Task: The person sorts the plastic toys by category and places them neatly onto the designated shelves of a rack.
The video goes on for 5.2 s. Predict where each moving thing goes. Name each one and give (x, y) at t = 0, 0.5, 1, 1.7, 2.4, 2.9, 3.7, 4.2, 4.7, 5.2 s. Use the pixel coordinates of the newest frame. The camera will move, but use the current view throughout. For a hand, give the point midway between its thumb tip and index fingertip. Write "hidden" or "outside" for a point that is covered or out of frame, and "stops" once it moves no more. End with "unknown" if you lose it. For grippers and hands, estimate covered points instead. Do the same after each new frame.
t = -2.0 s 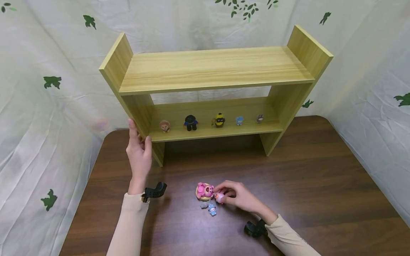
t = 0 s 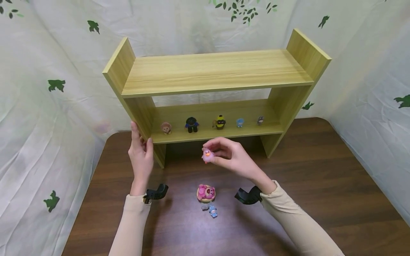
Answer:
pink duck toy: (208, 156) (204, 141) (197, 129) (183, 110) (170, 88) (155, 74) (146, 70) (145, 71) (147, 73) (147, 74)
right hand: (200, 153) (197, 138) (191, 128) (176, 108) (163, 84) (147, 71) (137, 67) (136, 68) (137, 70) (138, 72)

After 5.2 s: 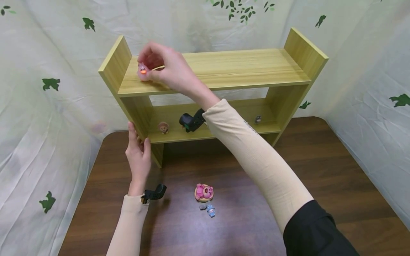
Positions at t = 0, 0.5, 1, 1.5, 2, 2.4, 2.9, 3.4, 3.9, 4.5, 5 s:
right hand: (134, 70) (133, 67) (133, 67) (142, 59) (157, 72) (173, 92) (187, 119) (194, 145) (199, 163) (200, 182) (200, 190)

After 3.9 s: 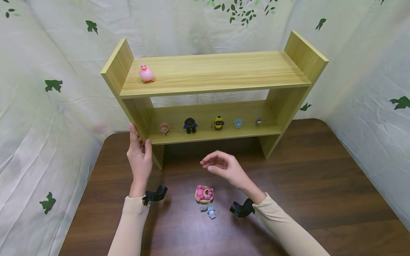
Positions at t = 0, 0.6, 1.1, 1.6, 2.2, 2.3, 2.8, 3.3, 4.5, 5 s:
pink bear toy on yellow base: (204, 194) (204, 194) (204, 194) (204, 194) (206, 189) (207, 187) (209, 178) (213, 171) (214, 150) (213, 139)
right hand: (200, 165) (201, 183) (201, 191) (200, 193) (201, 186) (202, 183) (206, 173) (210, 164) (204, 150) (205, 137)

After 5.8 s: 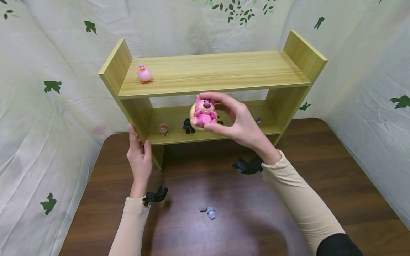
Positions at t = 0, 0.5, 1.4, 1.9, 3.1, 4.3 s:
pink bear toy on yellow base: (204, 113) (193, 89) (183, 65) (178, 64) (174, 69) (175, 71)
right hand: (198, 112) (188, 87) (176, 63) (170, 61) (166, 62) (182, 55)

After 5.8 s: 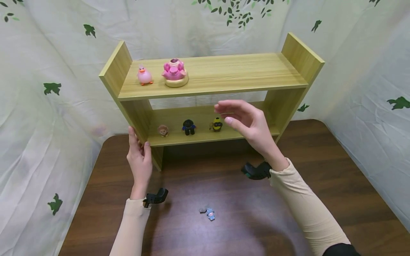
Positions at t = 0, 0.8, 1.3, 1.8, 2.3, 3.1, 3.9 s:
small gray figurine: (202, 210) (202, 210) (202, 210) (202, 210) (202, 210) (204, 206) (211, 188)
right hand: (216, 112) (217, 154) (205, 184) (198, 205) (193, 210) (194, 204) (203, 187)

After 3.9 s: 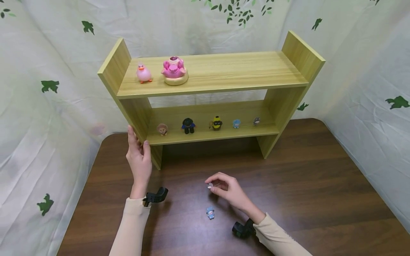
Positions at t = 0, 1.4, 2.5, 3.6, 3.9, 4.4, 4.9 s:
small gray figurine: (210, 186) (225, 120) (224, 92) (222, 63) (220, 60) (217, 66) (217, 68)
right hand: (202, 186) (217, 120) (217, 90) (213, 60) (212, 56) (211, 62) (210, 63)

